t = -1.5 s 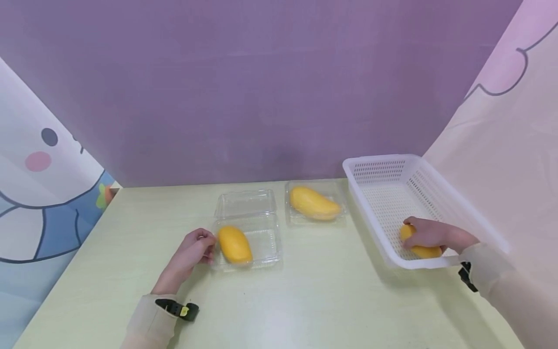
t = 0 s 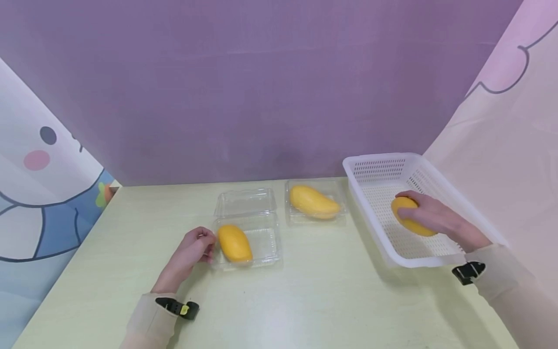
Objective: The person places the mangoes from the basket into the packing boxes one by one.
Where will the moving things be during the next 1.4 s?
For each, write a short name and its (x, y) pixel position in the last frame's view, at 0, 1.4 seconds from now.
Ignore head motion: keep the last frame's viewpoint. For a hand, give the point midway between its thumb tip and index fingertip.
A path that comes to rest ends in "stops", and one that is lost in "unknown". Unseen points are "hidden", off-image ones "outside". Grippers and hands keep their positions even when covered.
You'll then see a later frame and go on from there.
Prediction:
yellow mango: (414, 216) (384, 203)
right hand: (396, 203) (368, 190)

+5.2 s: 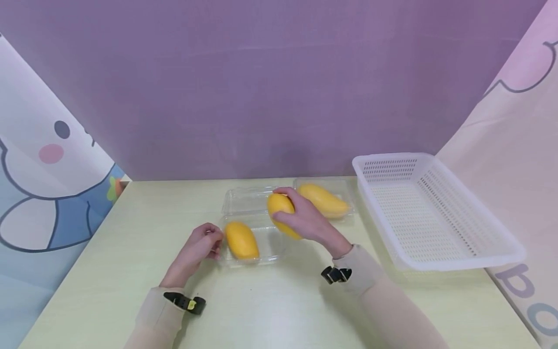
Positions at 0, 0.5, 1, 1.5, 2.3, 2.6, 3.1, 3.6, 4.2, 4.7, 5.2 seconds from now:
yellow mango: (285, 216) (277, 219) (271, 224) (266, 229) (266, 234) stops
right hand: (272, 203) (265, 207) (258, 211) (254, 218) (252, 226) (254, 226) (256, 227) (255, 226) (270, 211) (273, 217) (274, 212)

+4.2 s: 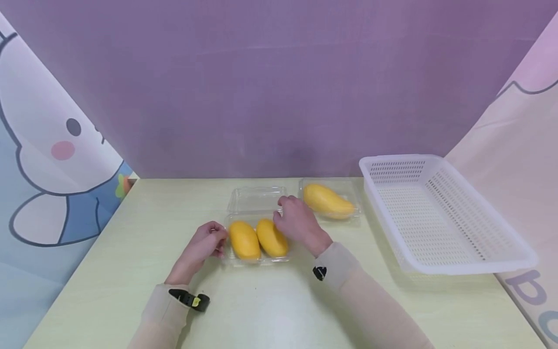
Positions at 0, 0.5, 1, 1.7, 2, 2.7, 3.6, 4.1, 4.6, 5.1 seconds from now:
right hand: (275, 210) (278, 216) (279, 211) (280, 199) (281, 194) (282, 187) (286, 181) (285, 191) (286, 204) (288, 213)

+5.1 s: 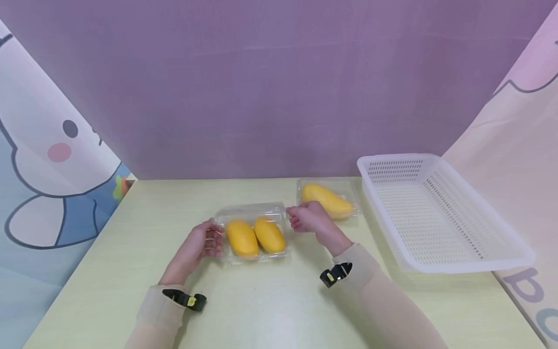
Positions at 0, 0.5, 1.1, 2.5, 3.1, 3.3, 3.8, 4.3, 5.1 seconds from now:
right hand: (286, 213) (286, 221) (285, 226) (289, 239) (287, 249) stops

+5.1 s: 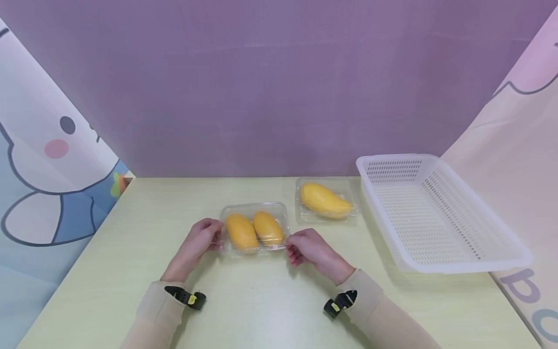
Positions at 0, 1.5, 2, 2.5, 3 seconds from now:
yellow mango: (269, 228) (268, 222) (269, 218) (269, 213) hidden
clear plastic clamshell box: (254, 229) (255, 222) (256, 219) (257, 213) hidden
yellow mango: (242, 233) (242, 225) (243, 222) (244, 216) hidden
right hand: (283, 248) (281, 240) (282, 236) (281, 229) unknown

